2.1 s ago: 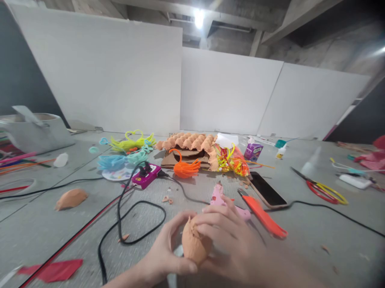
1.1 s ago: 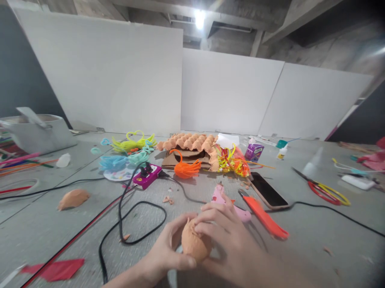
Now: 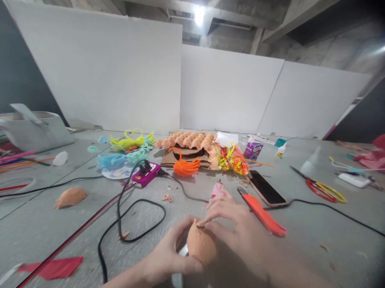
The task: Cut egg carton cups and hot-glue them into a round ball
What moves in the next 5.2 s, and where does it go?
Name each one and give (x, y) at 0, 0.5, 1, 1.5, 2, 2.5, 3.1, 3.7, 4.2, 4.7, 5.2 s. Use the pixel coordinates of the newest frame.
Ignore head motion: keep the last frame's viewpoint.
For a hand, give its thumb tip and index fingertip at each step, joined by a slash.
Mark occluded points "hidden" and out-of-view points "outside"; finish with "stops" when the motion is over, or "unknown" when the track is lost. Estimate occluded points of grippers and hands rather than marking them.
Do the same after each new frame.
peach egg carton ball: (202, 243) (202, 243) (205, 251) (204, 249) (204, 248) (203, 247) (203, 234) (201, 239) (203, 235) (201, 235) (198, 236)
left hand: (200, 275)/(206, 230) (195, 254)/(211, 233) (207, 260)/(213, 245) (214, 278)/(210, 239) (205, 261)/(202, 242) (206, 260)/(203, 238) (213, 249)/(207, 231) (206, 245)/(209, 231) (215, 271)/(201, 213) (210, 266)/(198, 211) (209, 263)/(198, 216)
right hand: (205, 222)/(204, 230) (210, 216)/(206, 223) (209, 226)/(208, 237) (214, 225)/(208, 234) (219, 240)/(202, 235) (221, 242)/(203, 234) (212, 235)/(202, 208) (211, 246)/(196, 223) (209, 250)/(205, 205) (208, 250)/(200, 215) (207, 254)/(191, 239)

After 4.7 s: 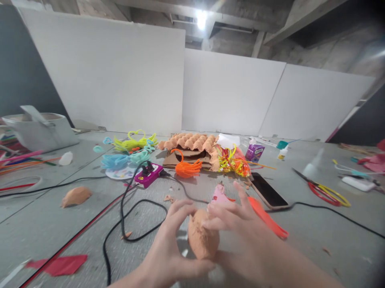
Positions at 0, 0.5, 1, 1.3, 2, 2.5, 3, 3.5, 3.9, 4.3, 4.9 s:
peach egg carton ball: (203, 234) (200, 236) (212, 226) (212, 226) (206, 228) (203, 230) (205, 235) (208, 240) (208, 242) (190, 217) (189, 218)
pink hot glue gun: (223, 199) (223, 199) (223, 199) (223, 199) (223, 199) (223, 199) (223, 199) (223, 199) (223, 199) (223, 201) (227, 190)
left hand: (211, 266)/(200, 212) (210, 263)/(200, 217) (197, 213)/(202, 215) (195, 221)/(197, 207) (200, 241)/(207, 212) (196, 243)/(207, 216) (201, 247)/(206, 217) (210, 263)/(207, 220) (211, 267)/(206, 223) (193, 228)/(186, 202) (193, 231)/(183, 203)
right hand: (210, 250)/(202, 215) (209, 254)/(193, 238) (223, 242)/(216, 211) (222, 240)/(213, 217) (215, 244)/(203, 206) (209, 245)/(204, 204) (214, 221)/(210, 193) (218, 216)/(210, 198) (217, 216)/(211, 200) (229, 202)/(230, 196) (233, 198)/(229, 191)

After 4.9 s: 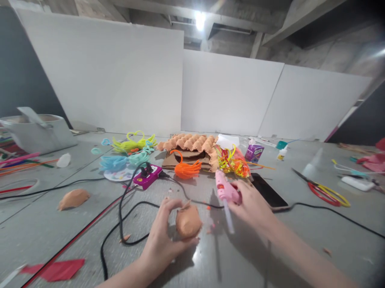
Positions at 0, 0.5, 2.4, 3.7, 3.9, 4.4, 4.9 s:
pink hot glue gun: (226, 191) (234, 199) (232, 203) stops
right hand: (233, 200)/(229, 192) (228, 217)/(223, 210) (234, 221)/(223, 208) (236, 225)/(224, 215) (236, 226)/(227, 217) (235, 225)/(227, 217) (231, 222)/(224, 216)

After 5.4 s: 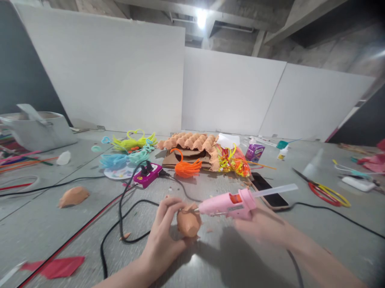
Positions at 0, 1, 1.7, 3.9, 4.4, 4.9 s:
pink hot glue gun: (231, 204) (243, 191) (224, 209) (234, 205) stops
right hand: (236, 225)/(214, 214) (241, 202)/(245, 208) (240, 211)/(233, 206) (231, 220)/(225, 216) unknown

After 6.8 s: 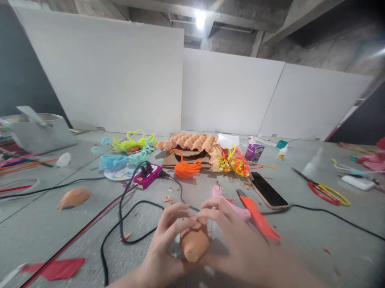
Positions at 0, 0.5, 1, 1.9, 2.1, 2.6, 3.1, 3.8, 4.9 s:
peach egg carton ball: (194, 241) (195, 242) (195, 243) (196, 245) (196, 243) (196, 242) (205, 223) (200, 227) (205, 225)
left hand: (201, 251)/(196, 226) (202, 253)/(195, 225) (203, 256)/(199, 234) (205, 260)/(197, 235) (204, 254)/(197, 233) (204, 253)/(196, 230) (198, 256)/(195, 215) (197, 236)/(200, 222) (196, 233)/(200, 212)
right hand: (203, 255)/(195, 220) (206, 257)/(193, 230) (203, 262)/(193, 233) (201, 268)/(198, 243) (200, 267)/(197, 242) (203, 257)/(197, 242) (220, 252)/(203, 236) (207, 234)/(195, 222) (213, 229)/(209, 196)

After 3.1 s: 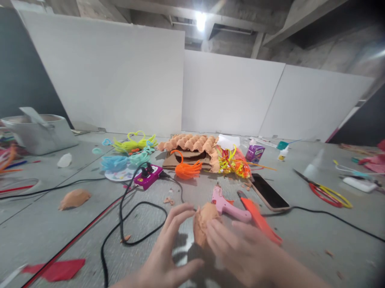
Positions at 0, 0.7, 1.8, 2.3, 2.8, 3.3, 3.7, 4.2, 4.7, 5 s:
peach egg carton ball: (206, 225) (200, 228) (205, 226) (205, 227) (204, 228) (205, 230) (204, 227) (204, 231) (205, 236) (205, 241)
left hand: (199, 258)/(195, 217) (198, 237)/(201, 224) (196, 235)/(201, 214) (197, 234)/(202, 217) (196, 241)/(199, 225) (195, 242)/(202, 227) (189, 240)/(203, 236) (189, 245)/(204, 240) (197, 250)/(190, 220) (201, 260)/(188, 216)
right hand: (220, 254)/(203, 238) (208, 236)/(196, 224) (214, 231)/(210, 197) (211, 231)/(209, 200) (214, 232)/(208, 210) (216, 233)/(208, 211) (217, 233)/(208, 224) (217, 236)/(207, 231) (216, 239)/(207, 221) (216, 244)/(207, 229)

